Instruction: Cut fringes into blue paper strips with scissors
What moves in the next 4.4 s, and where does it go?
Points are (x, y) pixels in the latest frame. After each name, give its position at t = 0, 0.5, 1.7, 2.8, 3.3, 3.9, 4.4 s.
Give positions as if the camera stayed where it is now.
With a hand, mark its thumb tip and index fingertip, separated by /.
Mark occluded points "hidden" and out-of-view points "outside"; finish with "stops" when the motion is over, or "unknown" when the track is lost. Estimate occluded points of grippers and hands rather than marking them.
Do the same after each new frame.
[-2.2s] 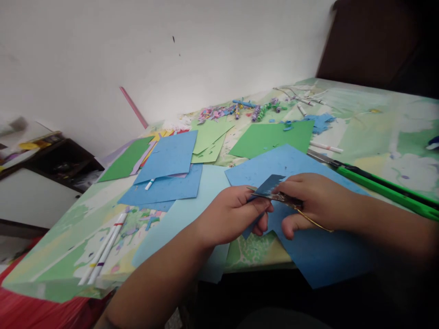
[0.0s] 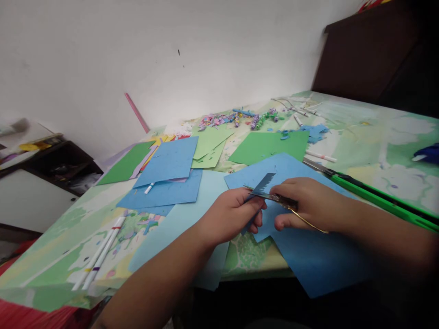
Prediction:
blue paper strip: (259, 190) (251, 186) (256, 188) (257, 189) (257, 189) (258, 189) (246, 183)
left hand: (265, 200)/(264, 211) (259, 193)/(259, 204) (264, 199)/(264, 207) (263, 201)/(264, 210) (265, 200)/(264, 211) (264, 199)/(264, 210) (257, 188)/(255, 200)

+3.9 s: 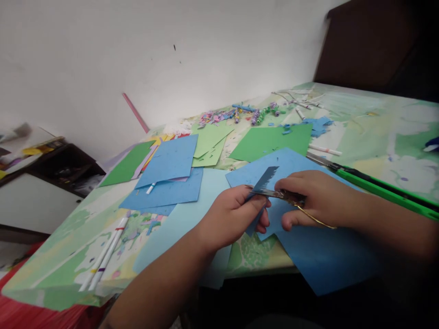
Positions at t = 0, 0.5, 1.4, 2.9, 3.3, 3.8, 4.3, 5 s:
blue paper strip: (260, 186) (248, 181) (256, 186) (267, 191) (264, 189) stops
left hand: (267, 197)/(267, 208) (259, 186)/(258, 199) (261, 195)/(263, 208) (272, 203)/(271, 219) (270, 200)/(269, 216) (270, 202)/(270, 221) (274, 201)/(272, 211) (270, 199)/(270, 211)
right hand: (279, 227)/(283, 202) (276, 218)/(278, 198) (277, 227)/(282, 205) (279, 234)/(281, 208) (280, 234)/(275, 203) (280, 237)/(272, 205) (282, 235)/(278, 204) (275, 227)/(272, 204)

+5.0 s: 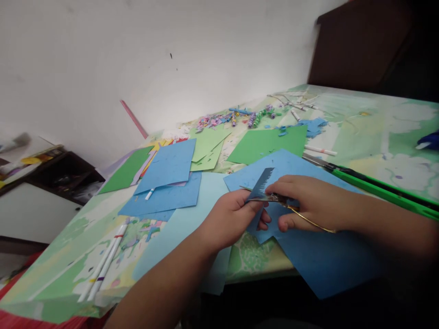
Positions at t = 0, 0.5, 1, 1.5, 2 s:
right hand: (273, 229)/(270, 206) (276, 231)/(281, 207) (274, 228)/(270, 204) (277, 234)/(273, 208) (276, 231)/(282, 207)

